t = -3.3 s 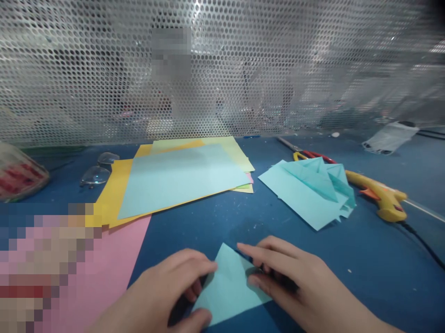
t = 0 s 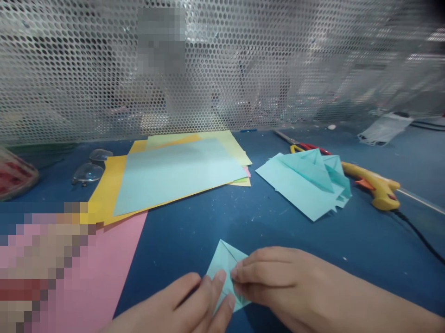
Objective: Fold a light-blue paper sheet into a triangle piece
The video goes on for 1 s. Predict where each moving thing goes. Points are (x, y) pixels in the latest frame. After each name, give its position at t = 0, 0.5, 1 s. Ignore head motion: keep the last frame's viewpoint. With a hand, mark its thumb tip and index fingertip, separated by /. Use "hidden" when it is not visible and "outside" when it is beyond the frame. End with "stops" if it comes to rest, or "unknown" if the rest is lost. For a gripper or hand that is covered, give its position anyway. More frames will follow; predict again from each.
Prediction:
right hand: (250, 286)/(227, 300) (298, 213)/(275, 215) unknown

